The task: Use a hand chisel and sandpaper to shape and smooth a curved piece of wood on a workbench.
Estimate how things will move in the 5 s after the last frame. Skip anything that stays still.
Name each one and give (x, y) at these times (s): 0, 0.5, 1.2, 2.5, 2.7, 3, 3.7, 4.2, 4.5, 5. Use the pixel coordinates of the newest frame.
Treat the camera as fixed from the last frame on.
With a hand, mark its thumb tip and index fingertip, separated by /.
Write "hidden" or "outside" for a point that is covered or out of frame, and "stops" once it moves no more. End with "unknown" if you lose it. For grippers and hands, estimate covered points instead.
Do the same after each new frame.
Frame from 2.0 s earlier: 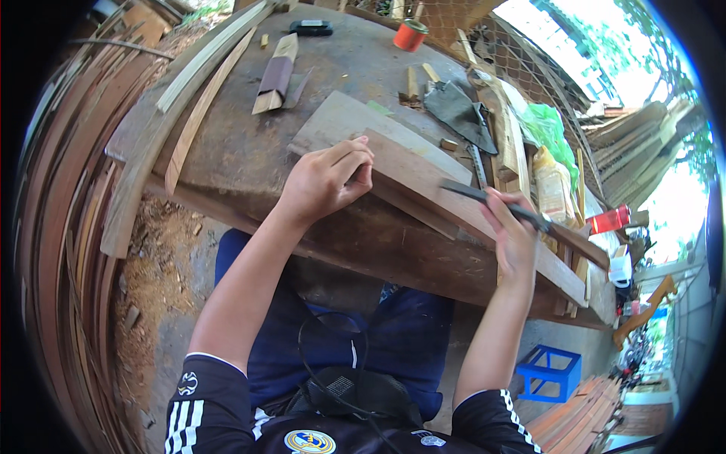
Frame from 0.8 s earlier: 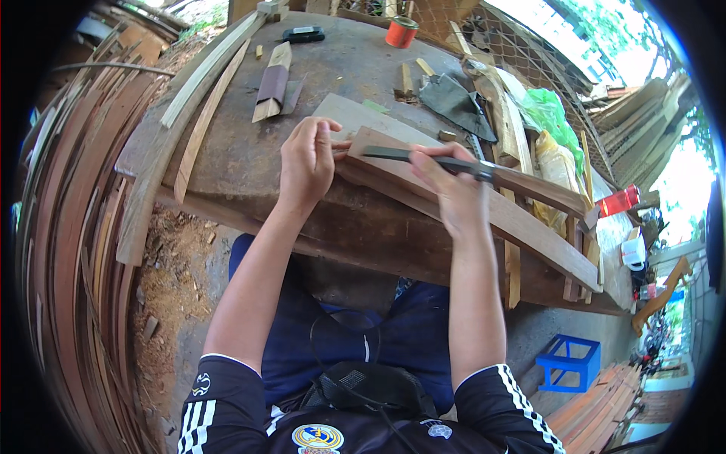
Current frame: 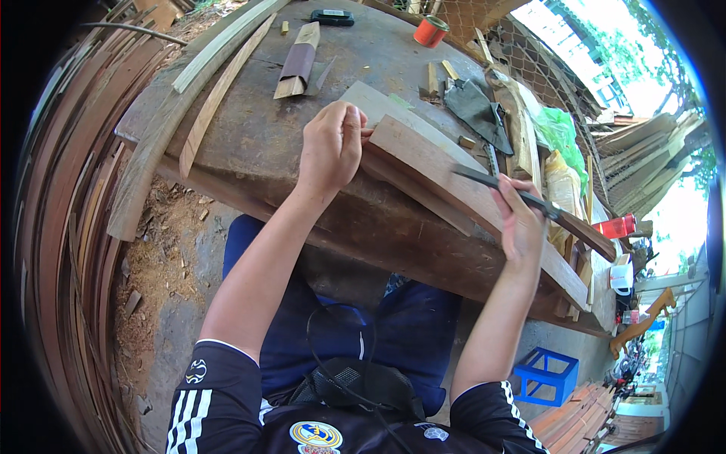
wooden-handled chisel: (552, 212) (543, 197) (545, 213) (503, 189) (517, 211) (493, 201) (517, 182) (528, 187) (508, 153) (506, 150)
right hand: (505, 182)/(510, 182) (491, 169)/(498, 168) (501, 184)/(508, 183) (451, 156)/(460, 158) (468, 177)/(476, 178) (438, 163)/(443, 165) (465, 155)/(474, 157) (477, 159)/(484, 159) (447, 132)/(455, 133) (447, 133)/(457, 133)

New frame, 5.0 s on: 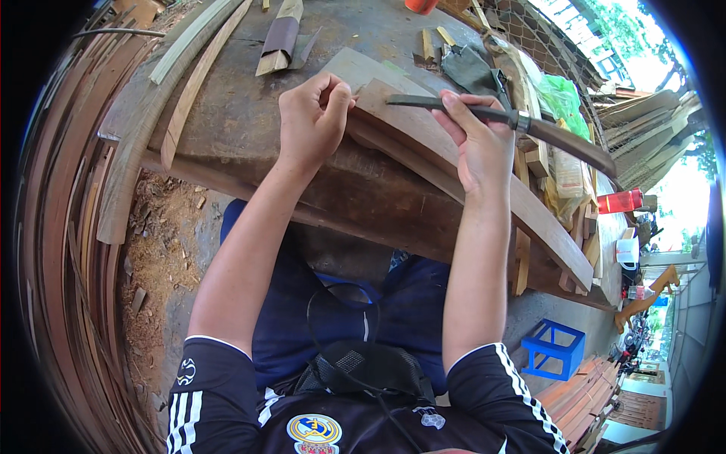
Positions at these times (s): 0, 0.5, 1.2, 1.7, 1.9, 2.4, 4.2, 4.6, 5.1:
wooden-handled chisel: (518, 120) (541, 149) (523, 141) (519, 135) stops
curved brown wood piece: (503, 185) (495, 187) (505, 201) (504, 201) (501, 201) (496, 200) (501, 202) stops
left hand: (343, 83)/(347, 96) (377, 103)/(377, 93) (373, 96)/(366, 94) (372, 93)/(362, 94) (371, 94)/(361, 93) (368, 91)/(359, 86) (366, 94)/(363, 91) (372, 96)/(370, 90) (371, 91)/(363, 86)
right hand: (455, 100)/(465, 101) (498, 127)/(503, 126) (482, 122)/(484, 129) (480, 119)/(484, 126) stops

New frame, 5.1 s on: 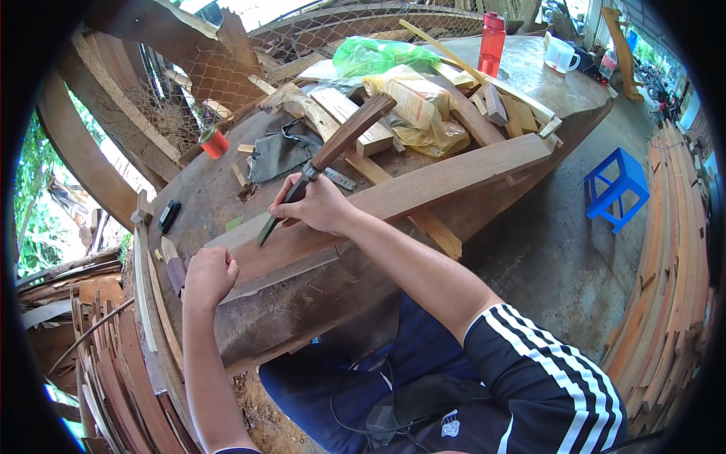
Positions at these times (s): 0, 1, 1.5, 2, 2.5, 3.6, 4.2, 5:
wooden-handled chisel: (311, 171) (309, 171) (316, 175) (343, 196) (312, 230) (300, 221) (291, 227) (339, 205)
curved brown wood piece: (389, 196) (386, 197) (364, 196) stops
left hand: (230, 264)/(226, 265) (251, 263)/(246, 259) (293, 212)/(275, 205) (316, 222)/(297, 220) (322, 234)/(286, 211) (325, 238)/(286, 216) (316, 234)/(280, 223) (329, 230)/(295, 216)
right hand: (272, 210)/(283, 206) (271, 210)/(283, 207) (290, 216)/(287, 193) (412, 149)/(409, 95) (369, 229)/(336, 210) (351, 213)/(324, 196) (338, 219)/(310, 207) (393, 198)/(365, 183)

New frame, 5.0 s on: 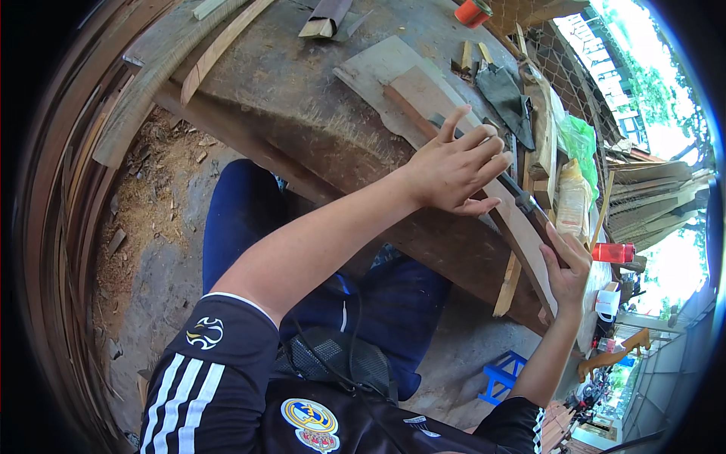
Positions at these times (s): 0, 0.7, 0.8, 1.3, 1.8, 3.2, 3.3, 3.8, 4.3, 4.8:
wooden-handled chisel: (525, 202) (509, 175) (505, 177) (500, 171) (498, 161) (485, 135) (480, 131) (452, 128) (460, 151) (469, 189)
curved brown wood piece: (501, 197) (501, 197) (501, 197) (501, 197) (501, 197) (489, 179) (487, 178) (479, 177) (486, 186) (485, 194)
left hand: (501, 200)/(501, 159) (496, 200)/(494, 159) (493, 199)/(492, 159) (494, 195)/(493, 155) (494, 189)/(493, 144) (468, 212)/(487, 181) (467, 216)/(485, 181) (464, 209)/(479, 182) (465, 204)/(480, 179) (470, 211)/(485, 182)
right hand: (540, 246)/(549, 220) (532, 226)/(539, 197) (528, 228)/(533, 201) (521, 220)/(526, 191) (524, 212)/(528, 181) (516, 188)/(520, 159) (511, 187)/(514, 158) (479, 192)/(482, 158) (480, 235)/(488, 192) (480, 275)/(490, 233)

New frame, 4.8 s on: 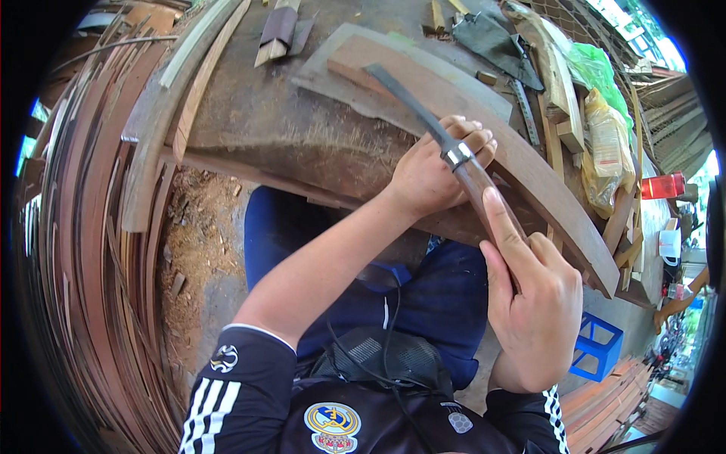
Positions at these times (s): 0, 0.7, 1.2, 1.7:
wooden-handled chisel: (456, 155) (410, 109) (467, 146) (456, 118)
curved brown wood piece: (508, 150) (508, 149) (506, 159) (525, 183)
left hand: (488, 175)/(492, 139) (465, 161)/(478, 137) (464, 167)/(479, 134) (464, 162)/(470, 125)
right hand: (494, 251)/(495, 200) (461, 188)/(452, 136) (501, 227)/(502, 179) (475, 208)/(476, 162)

